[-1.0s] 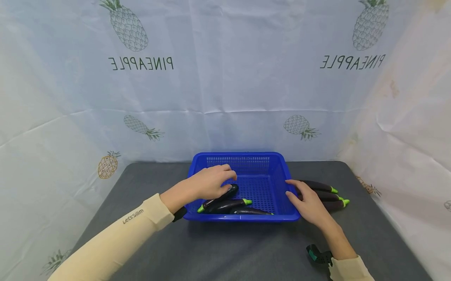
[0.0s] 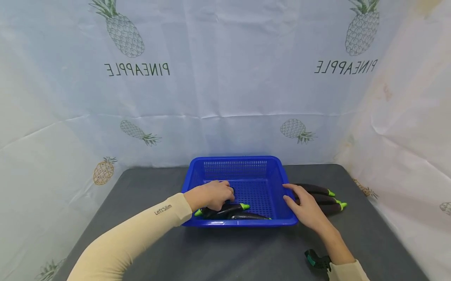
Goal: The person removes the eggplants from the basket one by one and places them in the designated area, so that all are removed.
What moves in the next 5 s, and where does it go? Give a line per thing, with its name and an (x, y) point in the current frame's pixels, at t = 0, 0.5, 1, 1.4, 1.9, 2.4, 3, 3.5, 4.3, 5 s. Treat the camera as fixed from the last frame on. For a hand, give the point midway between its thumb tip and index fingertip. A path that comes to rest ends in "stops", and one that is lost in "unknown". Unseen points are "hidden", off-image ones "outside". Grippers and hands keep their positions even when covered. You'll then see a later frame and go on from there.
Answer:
dark purple eggplant: (211, 207) (205, 204) (206, 203) (207, 201) (210, 197) (209, 187) (205, 174) (187, 168) (165, 177) (168, 190)
left hand: (228, 206) (213, 202) (213, 198) (208, 200) (211, 199) (212, 193) (210, 181) (192, 170) (166, 181) (168, 194)

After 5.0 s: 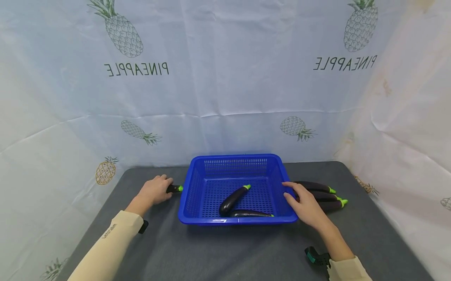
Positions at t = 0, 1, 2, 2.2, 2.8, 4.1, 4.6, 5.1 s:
dark purple eggplant: (167, 188) (158, 192) stops
dark purple eggplant: (233, 200) (233, 200) (233, 200) (233, 200) (233, 200) (234, 199) (235, 192) (235, 186)
left hand: (169, 193) (173, 186) (205, 168) (216, 167) (233, 172) (246, 193) (244, 192) (242, 187)

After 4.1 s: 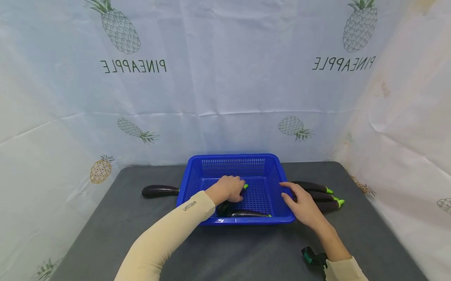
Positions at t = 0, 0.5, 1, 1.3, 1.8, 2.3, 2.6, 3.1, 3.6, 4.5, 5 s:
dark purple eggplant: (232, 199) (234, 192) (234, 185) (232, 183) (223, 181) (208, 180) (199, 178) (183, 180) (164, 182) (157, 195) (159, 201)
left hand: (243, 193) (241, 191) (240, 187) (236, 185) (228, 183) (215, 182) (207, 181) (185, 183) (167, 185) (161, 199) (167, 201)

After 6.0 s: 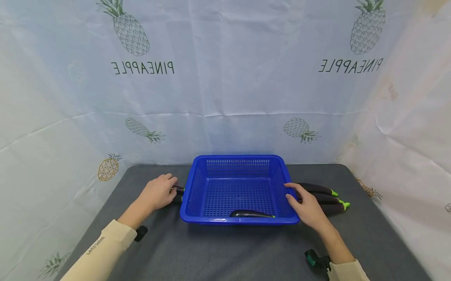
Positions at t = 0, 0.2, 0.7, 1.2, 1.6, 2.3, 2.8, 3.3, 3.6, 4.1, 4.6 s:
dark purple eggplant: (251, 214) (251, 214) (251, 214) (251, 214) (251, 214) (251, 214) (257, 214) (252, 209) (248, 207) (245, 201) (240, 200)
left hand: (173, 190) (173, 185) (192, 175) (228, 184) (248, 192) (262, 206) (263, 211) (258, 211) (254, 209) (250, 206) (245, 205)

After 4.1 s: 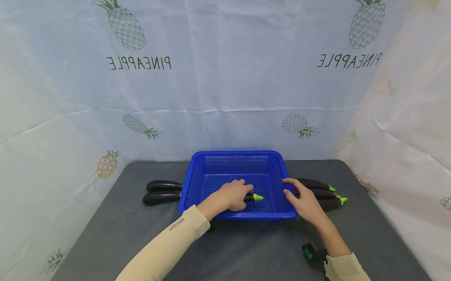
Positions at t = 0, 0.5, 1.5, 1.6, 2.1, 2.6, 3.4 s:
dark purple eggplant: (243, 197) (237, 196) (205, 188) (199, 187) (173, 184) (161, 186) (163, 201)
left hand: (248, 202) (243, 201) (207, 190) (202, 189) (176, 188) (162, 192) (168, 204)

